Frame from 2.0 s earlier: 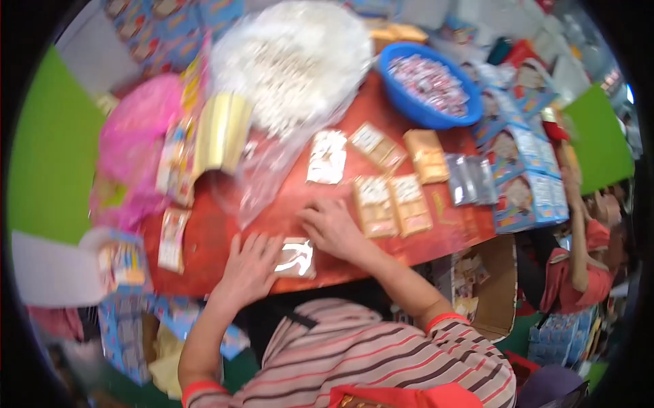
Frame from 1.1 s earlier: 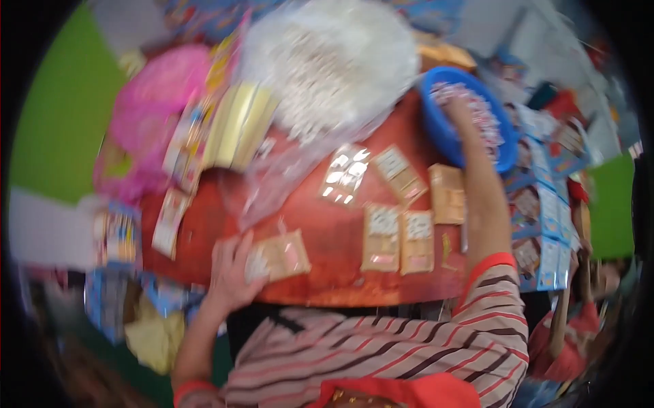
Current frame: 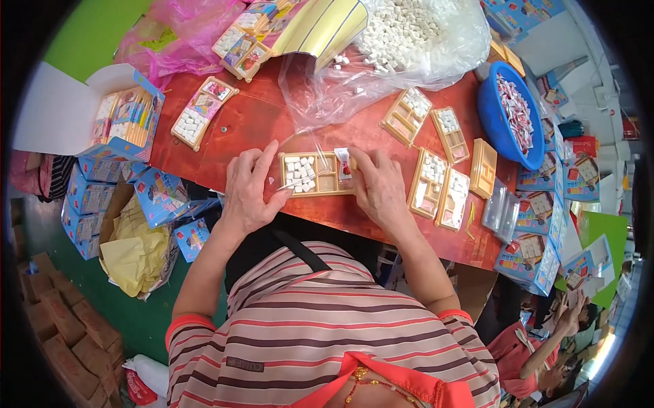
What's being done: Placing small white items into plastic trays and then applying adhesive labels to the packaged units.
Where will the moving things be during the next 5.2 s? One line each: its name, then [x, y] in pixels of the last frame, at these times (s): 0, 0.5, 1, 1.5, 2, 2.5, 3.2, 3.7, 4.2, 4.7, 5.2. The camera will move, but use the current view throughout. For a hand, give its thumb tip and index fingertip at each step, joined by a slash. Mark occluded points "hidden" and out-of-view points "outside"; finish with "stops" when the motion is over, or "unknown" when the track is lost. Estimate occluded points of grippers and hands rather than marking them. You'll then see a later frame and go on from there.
tan plastic candy tray with clear lid: [317, 173] [318, 174] [322, 174] [316, 176] [301, 170] [272, 150] stops
tan plastic candy tray with clear lid: [407, 115] [407, 115] [407, 115] [407, 115] [407, 115] [407, 115] [404, 120] [385, 144] stops
small red and white sachet: [344, 164] [343, 171] [354, 175] [354, 175] [339, 156] [314, 130] [295, 130] stops
small red and white sachet: hidden hidden hidden hidden hidden hidden hidden [425, 148] [363, 153] [353, 167] [333, 179]
left hand: [282, 193]/[272, 143] [289, 191]/[283, 145] [320, 201]/[330, 156] [313, 201]/[326, 157] [300, 193]/[310, 153] [292, 170]/[292, 123] [394, 142]/[407, 108] [370, 149]/[375, 110] [360, 142]/[358, 103] [358, 141]/[356, 100] [354, 142]/[352, 100]
right hand: [357, 170]/[358, 158] [353, 178]/[349, 169] [367, 175]/[366, 166] [362, 184]/[364, 165] [445, 138]/[451, 124] [492, 114]/[493, 114] [504, 110]/[502, 113] [431, 140]/[422, 136] [368, 149]/[366, 143] [366, 156]/[368, 142] [337, 191]/[335, 172]

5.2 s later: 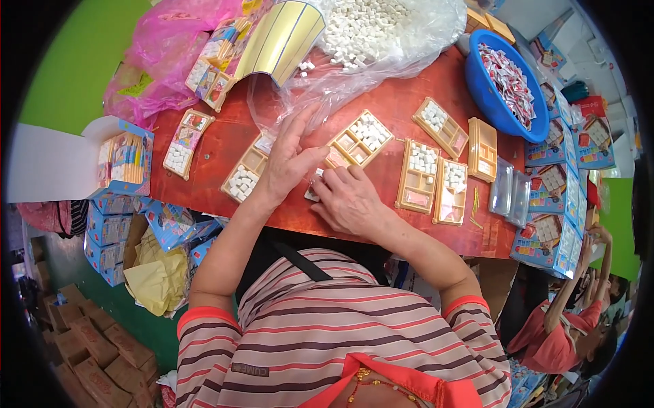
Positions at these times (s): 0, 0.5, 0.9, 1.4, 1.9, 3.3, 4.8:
tan plastic candy tray with clear lid: [355, 145] [354, 145] [358, 144] [360, 144] [365, 145] [370, 129] [327, 161]
tan plastic candy tray with clear lid: [440, 128] [440, 128] [440, 128] [440, 128] [440, 128] [440, 128] [419, 119]
small red and white sachet: [314, 189] [332, 158] [343, 162] [342, 158] [360, 156] stops
left hand: [322, 150]/[315, 106] [318, 155]/[311, 107] [325, 159]/[318, 109] [329, 163]/[324, 114] [356, 176]/[354, 129] [367, 149]/[372, 118] [398, 121]/[415, 106]
right hand: [320, 199]/[314, 181] [345, 174]/[334, 158] [357, 174]/[350, 154] [345, 176]/[343, 161] [404, 163]/[401, 147] [418, 165]/[416, 152] [501, 93]/[501, 101]

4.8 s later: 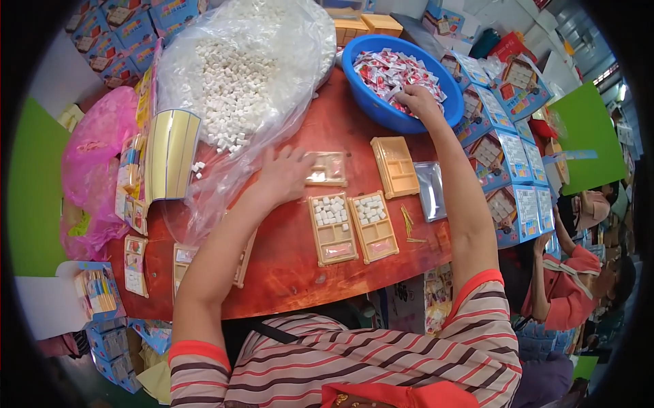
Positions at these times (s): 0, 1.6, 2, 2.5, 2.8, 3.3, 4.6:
tan plastic candy tray with clear lid: [319, 168] [284, 173] [286, 174] [280, 171] [276, 180] [275, 171] [272, 177]
tan plastic candy tray with clear lid: [333, 228] [333, 228] [333, 228] [333, 228] [333, 228] [333, 228] [312, 249]
left hand: [299, 179]/[311, 156] [284, 183]/[282, 146] [291, 188]/[291, 153] [302, 183]/[293, 152] [296, 193]/[288, 160] [298, 184]/[285, 148] [291, 256]/[308, 226]
right hand: [396, 95]/[401, 102] [317, 176]/[302, 162] [344, 177]/[326, 161] [404, 95]/[401, 88] [397, 119]/[401, 116] [403, 97]/[401, 92] [327, 201]/[316, 188]

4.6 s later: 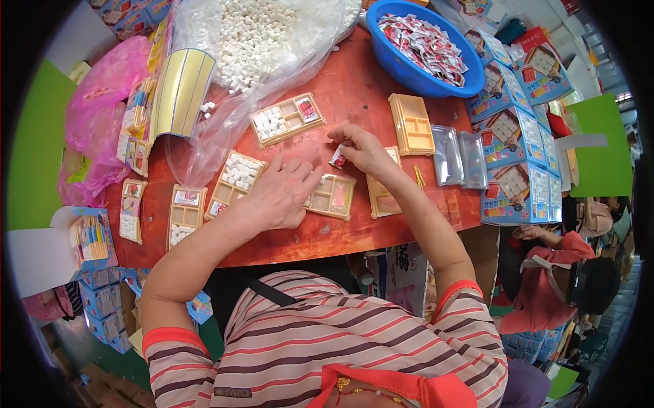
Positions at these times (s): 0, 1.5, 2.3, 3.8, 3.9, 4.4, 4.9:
tan plastic candy tray with clear lid: [321, 194] [320, 183] [320, 182] [306, 166] [307, 168] [297, 174] [297, 174]
small red and white sachet: [338, 156] [340, 179] [340, 179] [323, 161] stops
small red and white sachet: hidden hidden hidden hidden hidden [430, 84] [424, 195]
left hand: [298, 201]/[319, 170] [305, 206]/[319, 156] [319, 205]/[314, 160] [320, 190]/[311, 152] [320, 191]/[313, 151] [360, 206]/[369, 163] [367, 199]/[407, 178]
right hand: [340, 149]/[330, 135] [367, 171]/[361, 159] [356, 185]/[351, 170] [414, 65]/[417, 67] [422, 54]/[421, 56] [437, 81]/[431, 74] [429, 195]/[427, 183]

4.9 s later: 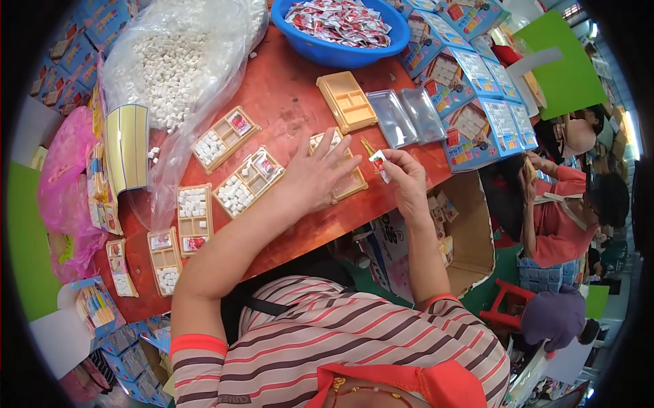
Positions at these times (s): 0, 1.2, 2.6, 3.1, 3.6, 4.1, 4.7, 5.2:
tan plastic candy tray with clear lid: [248, 182] [248, 182] [248, 182] [248, 182] [245, 193] [250, 192] [242, 189] [231, 203]
tan plastic candy tray with clear lid: [338, 166] [330, 163] [328, 163] [320, 162] [331, 167] [330, 169] [319, 167] [311, 175]
small red and white sachet: [266, 165] [266, 165] [266, 165] [266, 165] [267, 172] [269, 178] [265, 183] [261, 188]
small red and white sachet: [380, 165] [366, 154] [350, 162] [352, 161] [355, 160] hidden hidden hidden
left hand: [326, 187]/[357, 155] [314, 163]/[317, 122] [332, 186]/[329, 144] [331, 186]/[328, 144] [313, 199]/[305, 155] [326, 199]/[318, 159] [300, 190]/[276, 157] [185, 196]/[169, 178]
right hand: [385, 163]/[380, 153] [369, 158]/[377, 136] [364, 169]/[366, 153] [324, 173]/[336, 137] [354, 173]/[368, 135] [336, 173]/[342, 140] [332, 164]/[333, 136] [330, 157]/[329, 128]

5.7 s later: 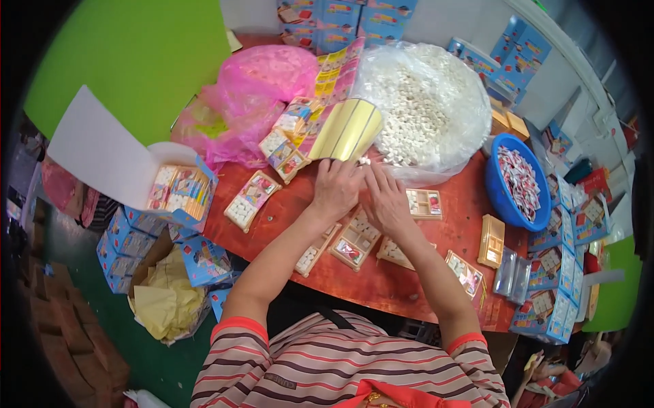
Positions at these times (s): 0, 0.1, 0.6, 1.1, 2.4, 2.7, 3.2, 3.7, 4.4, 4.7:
yellow and pink label sheet: [344, 130] [344, 130] [344, 130] [344, 130] [344, 130] [341, 129] [350, 123] [364, 167] [436, 265] [411, 270]
left hand: [358, 176]/[361, 171] [358, 177]/[359, 171] [272, 207]/[264, 176] [264, 198]/[253, 172] [229, 233]/[217, 214] [282, 200]/[286, 188] [314, 161]/[324, 160] [327, 211]/[350, 216] [403, 317]/[412, 311] [388, 304]/[390, 307]
right hand: [368, 196]/[371, 168] [363, 184]/[364, 166] [380, 174]/[384, 150] [316, 191]/[319, 173] [267, 222]/[265, 210] [323, 172]/[322, 149] [376, 133]/[369, 117] [395, 251]/[386, 230] [404, 321]/[414, 302] [400, 321]/[405, 304]

